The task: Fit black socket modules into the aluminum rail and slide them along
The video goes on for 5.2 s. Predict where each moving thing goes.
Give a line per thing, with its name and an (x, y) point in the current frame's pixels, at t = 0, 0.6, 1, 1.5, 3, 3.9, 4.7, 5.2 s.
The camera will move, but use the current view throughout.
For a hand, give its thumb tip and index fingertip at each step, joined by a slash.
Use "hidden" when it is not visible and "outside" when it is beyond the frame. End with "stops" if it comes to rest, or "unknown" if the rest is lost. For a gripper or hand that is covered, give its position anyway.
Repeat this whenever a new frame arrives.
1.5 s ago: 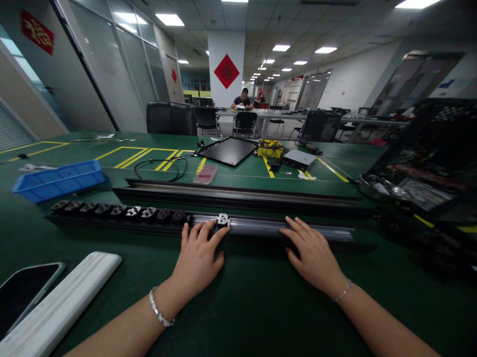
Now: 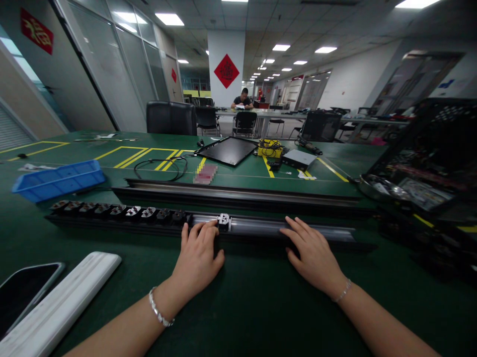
left hand: (218, 249)/(220, 235) (218, 249)/(221, 239) (219, 250)/(221, 243) (220, 251)/(218, 253) (222, 253)/(216, 260) (226, 257)/(224, 252) (226, 259)/(224, 255) (225, 258)/(226, 247)

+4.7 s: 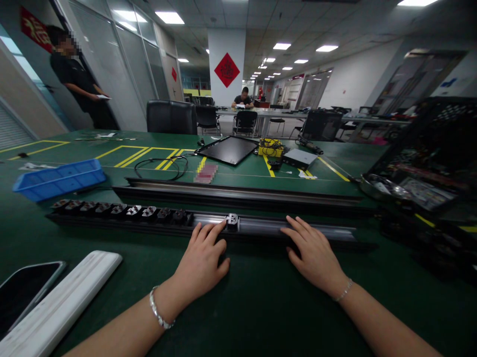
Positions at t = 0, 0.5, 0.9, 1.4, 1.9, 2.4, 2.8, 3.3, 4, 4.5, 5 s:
left hand: (226, 258)/(224, 254) (226, 257)/(227, 246) (226, 257)/(228, 247) (226, 256)/(228, 248) (226, 257)/(228, 249) (226, 257)/(228, 251) (227, 258)/(228, 253) (227, 257)/(227, 254) (227, 257)/(226, 256) (225, 258)/(229, 251) (225, 257)/(232, 247)
right hand: (291, 246)/(281, 230) (292, 246)/(282, 230) (292, 247)/(281, 230) (292, 246)/(282, 230) (293, 246)/(282, 230) (291, 247)/(282, 230) (292, 246)/(280, 228) (256, 245)/(241, 230) stops

